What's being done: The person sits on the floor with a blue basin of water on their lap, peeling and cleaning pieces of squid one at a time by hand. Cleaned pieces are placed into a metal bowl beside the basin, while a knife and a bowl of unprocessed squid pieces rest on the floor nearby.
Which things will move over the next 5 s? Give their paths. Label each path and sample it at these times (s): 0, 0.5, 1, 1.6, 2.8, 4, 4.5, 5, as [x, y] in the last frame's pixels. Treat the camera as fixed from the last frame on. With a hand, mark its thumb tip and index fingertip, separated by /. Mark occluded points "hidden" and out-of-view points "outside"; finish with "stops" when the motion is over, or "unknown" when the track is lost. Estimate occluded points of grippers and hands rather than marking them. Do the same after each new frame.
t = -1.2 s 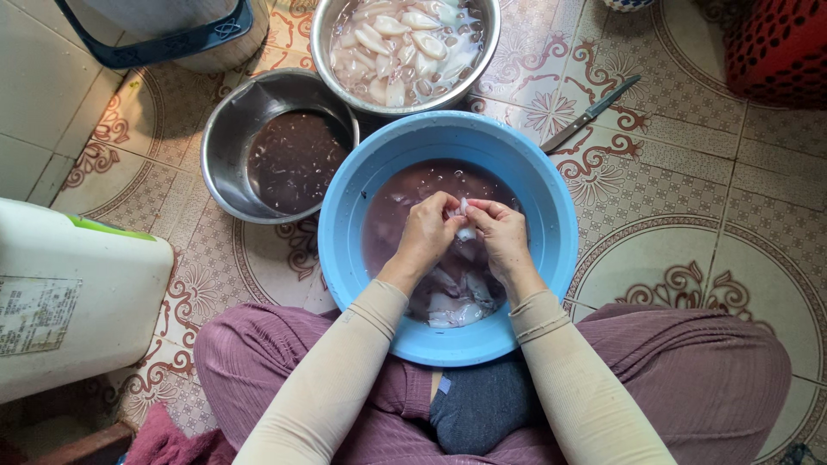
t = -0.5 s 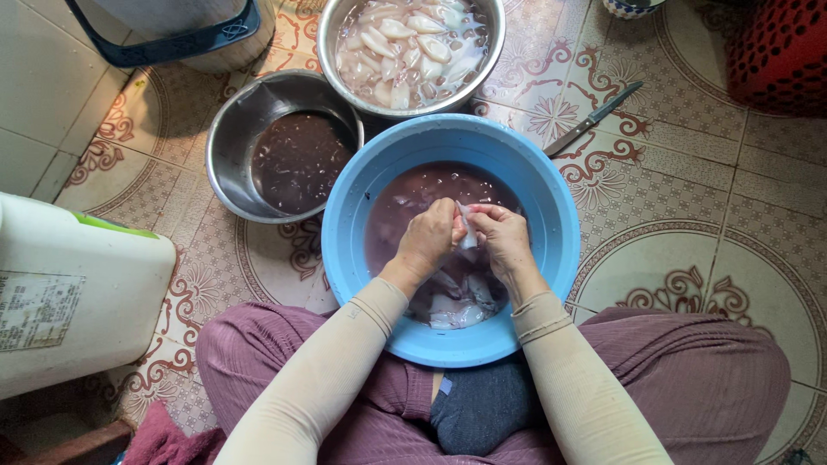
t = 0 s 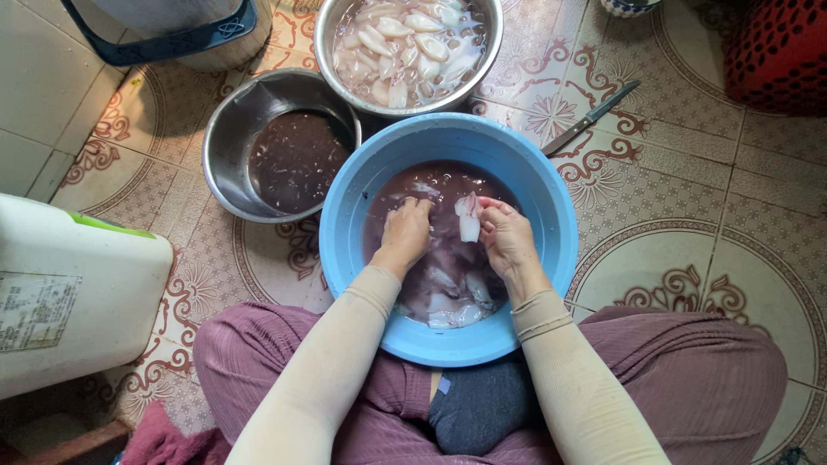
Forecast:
left hand: [425, 216]/[429, 207] [472, 212]/[463, 211] [468, 212]/[456, 214] [437, 204]/[430, 200] [444, 220]/[437, 219] [437, 233]/[441, 236] [448, 224]/[446, 211] [442, 211]/[444, 213]
right hand: [480, 209]/[480, 201] [480, 207]/[482, 202] [471, 209]/[476, 203] [461, 218]/[463, 202] [493, 208]/[490, 201] [460, 219]/[453, 214] [462, 216]/[461, 209] [464, 219]/[461, 208]

